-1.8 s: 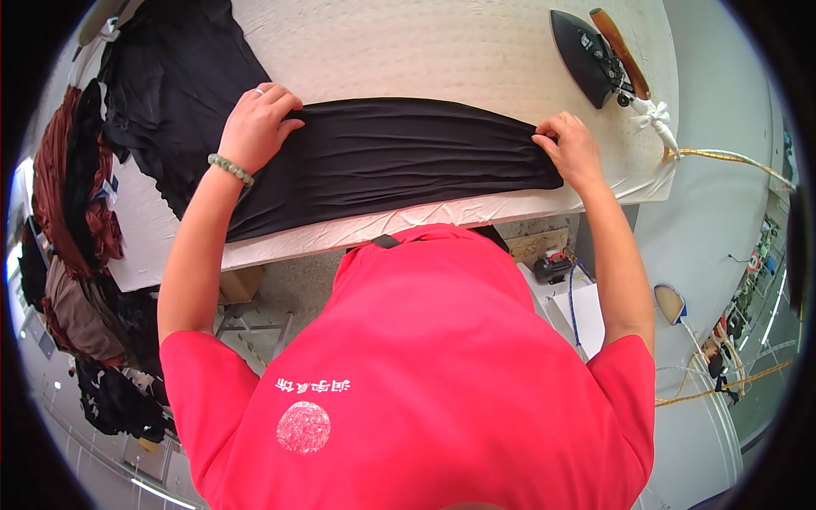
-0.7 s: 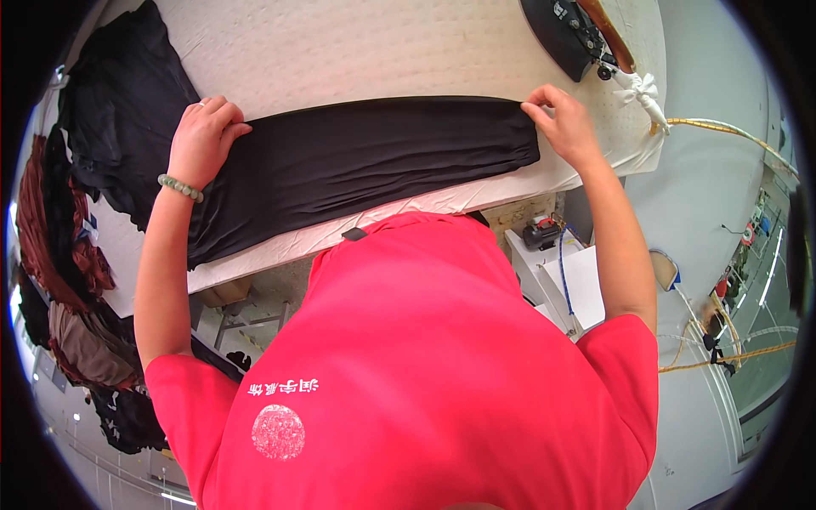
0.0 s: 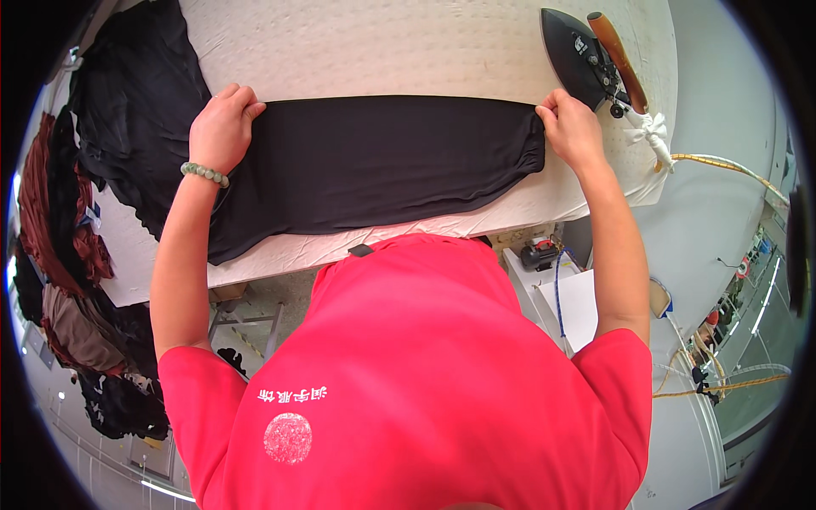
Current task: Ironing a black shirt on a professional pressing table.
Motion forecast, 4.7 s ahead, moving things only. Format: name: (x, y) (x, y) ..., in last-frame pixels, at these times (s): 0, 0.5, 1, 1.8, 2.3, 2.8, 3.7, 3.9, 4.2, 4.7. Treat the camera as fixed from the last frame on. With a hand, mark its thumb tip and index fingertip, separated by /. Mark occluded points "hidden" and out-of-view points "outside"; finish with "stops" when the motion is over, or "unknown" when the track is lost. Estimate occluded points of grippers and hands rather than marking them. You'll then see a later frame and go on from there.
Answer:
black long-sleeved shirt: (249, 159) (252, 155) (275, 174) (270, 183) (260, 159) (172, 110) (235, 129) (213, 120) hidden (279, 107)
steam iron with wooden handle: (589, 61) (589, 61) (587, 61) (524, 75) (490, 81) (349, 38) outside stops
left hand: (259, 103)/(250, 108) (384, 125)/(395, 100) (534, 139)/(540, 108) (448, 122)/(452, 106) (256, 98)/(244, 97) (274, 43)/(265, 41) (192, 228)/(196, 217) (157, 206)/(163, 191) unknown
right hand: (539, 108)/(549, 109) (540, 102)/(547, 103) (602, 62)/(610, 46) (552, 76)/(524, 48) (513, 82)/(493, 51) (367, 33)/(381, 9) (590, 63)/(614, 50) (575, 109)/(585, 109) unknown

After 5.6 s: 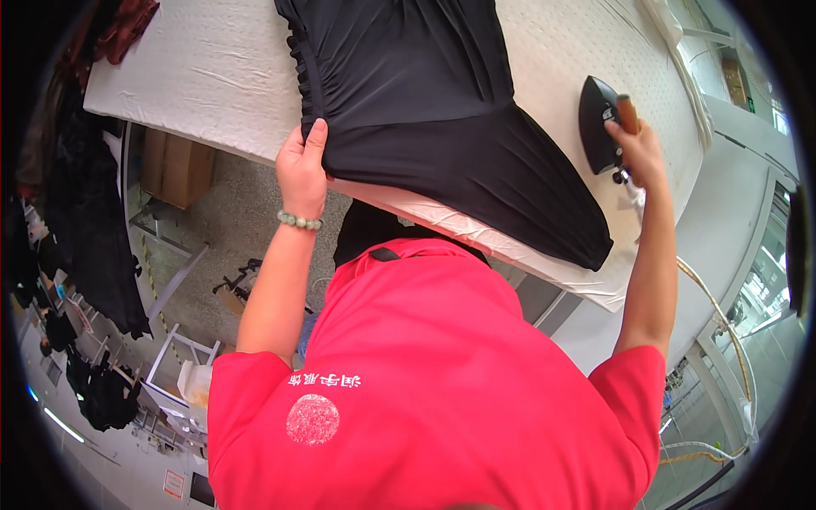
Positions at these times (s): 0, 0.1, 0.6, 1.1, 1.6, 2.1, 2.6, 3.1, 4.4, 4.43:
black long-sleeved shirt: (427, 108) (428, 110) (416, 111) (425, 105) (438, 105) (493, 102) (475, 172) (501, 89) stops
steam iron with wooden handle: (607, 125) (577, 131) (490, 137) (469, 188) (632, 184) (636, 189) (636, 189) (636, 189) (616, 151) (624, 151)
left hand: (317, 122)/(330, 122) (317, 123)/(330, 123) (318, 127)/(328, 134) (308, 121)/(319, 120) (299, 104)/(307, 101) (176, 80)/(199, 52) outside (506, 16)/(489, 3) (524, 6)/(497, 3) (522, 7)/(495, 4)
right hand: (608, 125)/(620, 126) (577, 125)/(591, 117) (493, 139)/(506, 124) (492, 207)/(498, 185) (642, 183)/(653, 179) (599, 246)/(604, 236) (598, 257)/(597, 250) (638, 226)/(654, 227) (627, 160)/(635, 157) (633, 155)/(643, 154)

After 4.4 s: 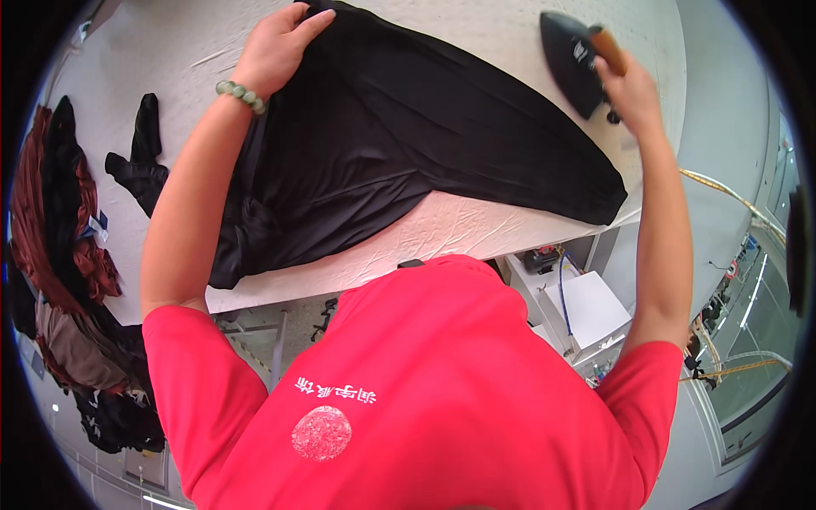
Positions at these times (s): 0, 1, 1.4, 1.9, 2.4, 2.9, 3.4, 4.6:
black long-sleeved shirt: (376, 134) (371, 142) (370, 127) (323, 406) (356, 313) (370, 141) (361, 144) (309, 171)
steam iron with wooden handle: (580, 64) (590, 65) (590, 65) (590, 65) (590, 65) (590, 65) (590, 65) (484, 119)
left hand: (333, 15)/(308, 35) (326, 20)/(309, 17) outside/(326, 10) unknown
right hand: (593, 65)/(605, 53) (441, 193)/(437, 187) (596, 171)/(613, 165) (695, 164)/(694, 150) (632, 224)/(619, 207) (607, 174)/(602, 175) (624, 183)/(630, 175) (496, 122)/(507, 99)

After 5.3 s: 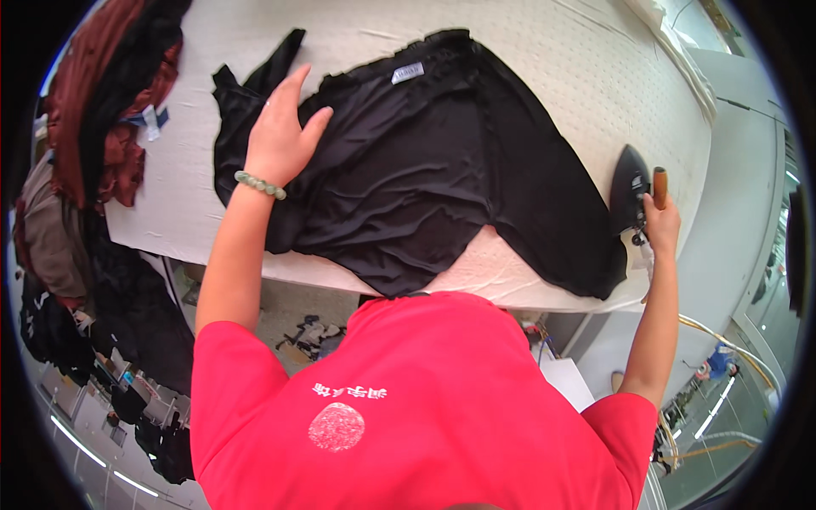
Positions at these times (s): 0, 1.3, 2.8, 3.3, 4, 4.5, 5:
black long-sleeved shirt: (421, 166) (449, 428) (472, 132) (479, 143) (568, 259) (641, 468) (644, 480)
steam iron with wooden handle: (636, 194) hidden (663, 203) stops
left hand: (325, 109)/(306, 80) outside (180, 184)/(172, 187) (352, 283)/(345, 267) (239, 313)/(234, 305) unknown
right hand: (644, 196)/(652, 199) (771, 324)/(781, 313) (616, 215)/(623, 205) (614, 200)/(617, 195) (699, 303)/(706, 288) (746, 349)/(754, 330) (758, 337)/(766, 316)

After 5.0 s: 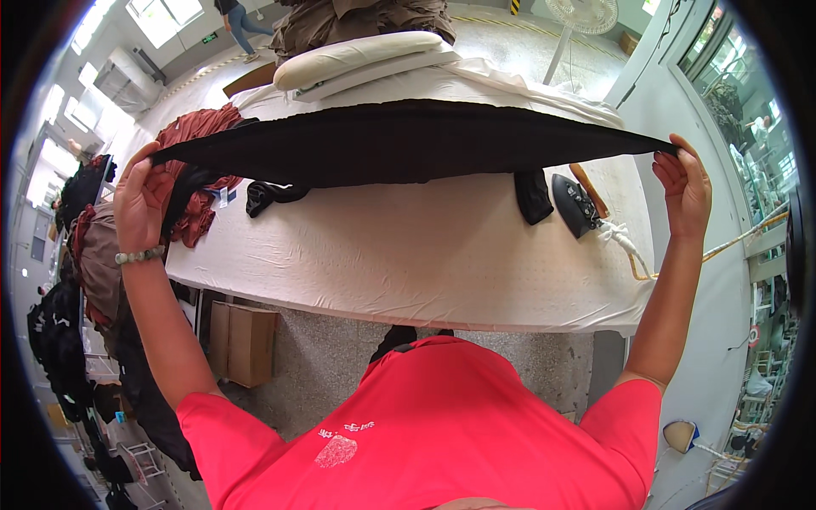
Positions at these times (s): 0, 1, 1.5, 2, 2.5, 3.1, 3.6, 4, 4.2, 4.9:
black long-sleeved shirt: (402, 143) (454, 162) (433, 229) (433, 62) (425, 157) (436, 166) (429, 203) (431, 213) (429, 207) (432, 215)
left hand: (144, 163)/(154, 145) (122, 205)/(117, 190) (220, 123)/(228, 116) (245, 78)/(256, 74) (266, 206)/(274, 205) (286, 223)/(285, 222) (268, 259)/(267, 257) (307, 286)/(300, 283) (310, 244)/(300, 235) (399, 122)/(390, 118)
right hand: (681, 151)/(669, 134) (714, 205)/(705, 190) (621, 155)/(611, 155) (612, 95)/(605, 93) (582, 220)/(578, 219) (571, 227)/(569, 227) (585, 268)/(584, 267) (555, 291)/(556, 291) (555, 277)/(562, 274) (461, 117)/(469, 108)

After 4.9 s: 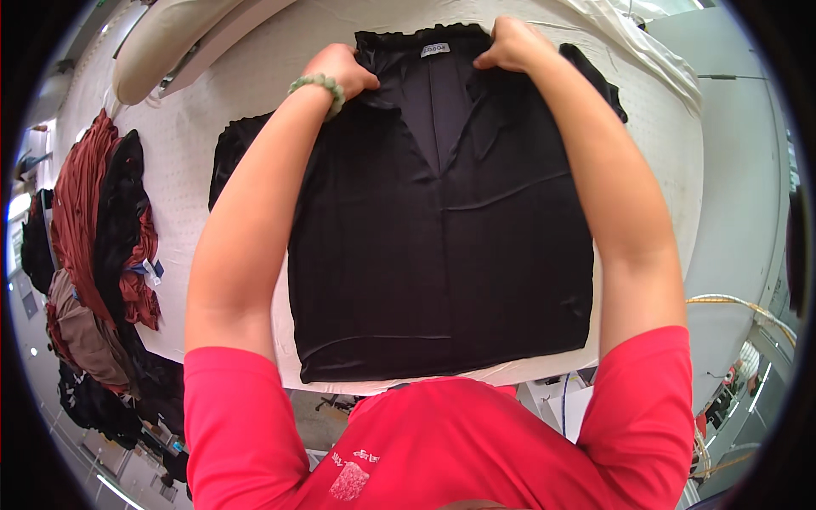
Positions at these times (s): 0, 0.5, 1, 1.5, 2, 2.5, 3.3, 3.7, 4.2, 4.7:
black long-sleeved shirt: (440, 223) (440, 215) (440, 213) (435, 216) (466, 251) (457, 264) (466, 275) (465, 306) (437, 289) (440, 266)
left hand: (369, 76)/(347, 63) (349, 38)/(330, 28) (374, 79)/(384, 66) (429, 83)/(449, 75) (451, 118)/(468, 107) (440, 365)/(448, 358) (442, 360)/(443, 366) (353, 368)/(338, 365) (301, 359)/(301, 364) (372, 351)/(373, 337)
right hand: (489, 57)/(501, 36) (484, 48)/(494, 31) (482, 74)/(472, 52) (445, 123)/(446, 84) (433, 368)/(425, 352) (585, 320)/(582, 319) (582, 317)/(584, 319) (503, 360)/(508, 352) (464, 354)/(464, 355) (467, 343)/(473, 327)

